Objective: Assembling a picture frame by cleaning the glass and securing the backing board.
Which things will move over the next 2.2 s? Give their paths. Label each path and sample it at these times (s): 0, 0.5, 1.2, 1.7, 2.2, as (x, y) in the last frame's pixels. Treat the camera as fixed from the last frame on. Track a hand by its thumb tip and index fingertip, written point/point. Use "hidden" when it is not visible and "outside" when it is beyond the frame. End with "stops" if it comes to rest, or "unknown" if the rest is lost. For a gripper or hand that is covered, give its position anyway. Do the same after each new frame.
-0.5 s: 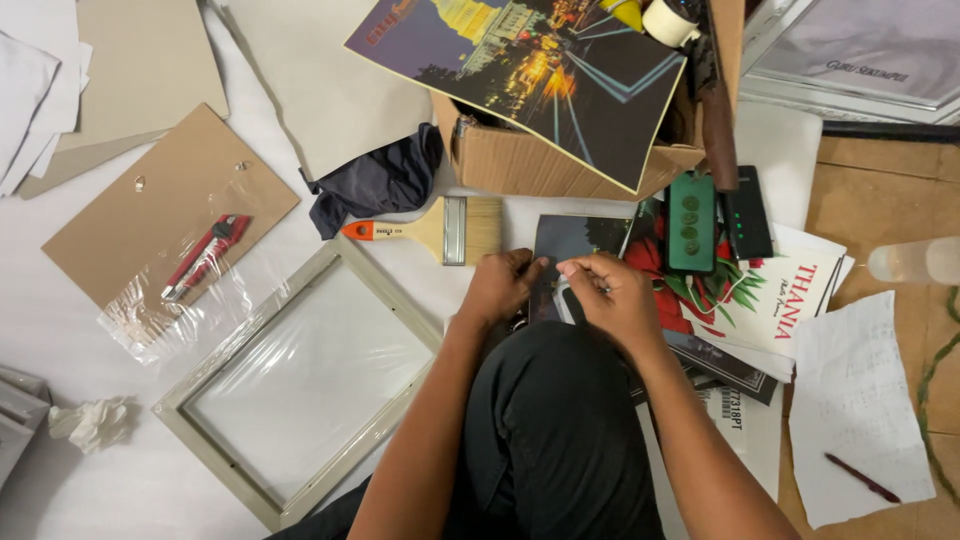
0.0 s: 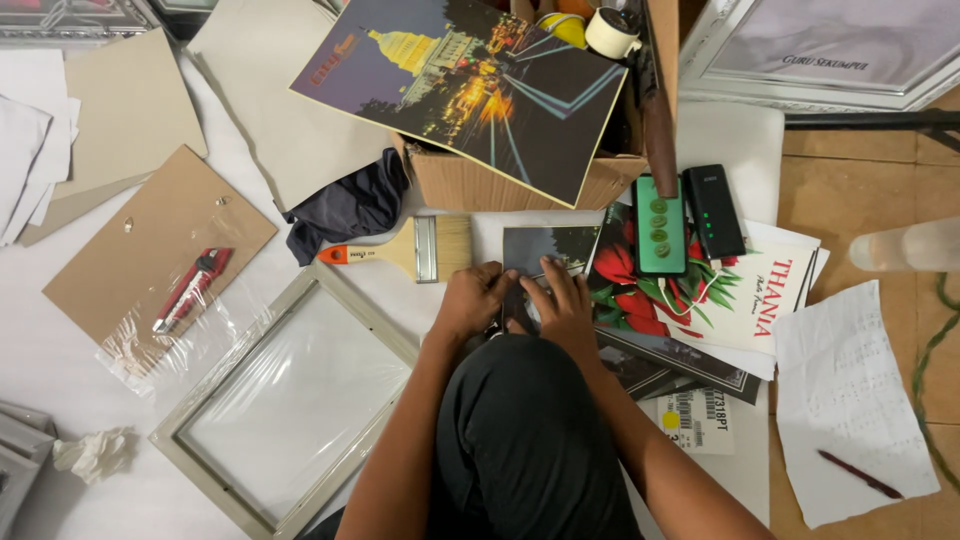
small dark night cityscape print: (543, 273) (541, 272) (536, 279) (516, 285) (517, 259)
left hand: (514, 276)/(506, 291) (506, 280)/(502, 296) (499, 290)/(483, 312) (485, 295)/(474, 314) (566, 265)/(553, 254)
right hand: (514, 306)/(519, 277) (519, 312)/(525, 283) (519, 311)/(525, 290) (609, 279)/(639, 257) (622, 284)/(640, 288)

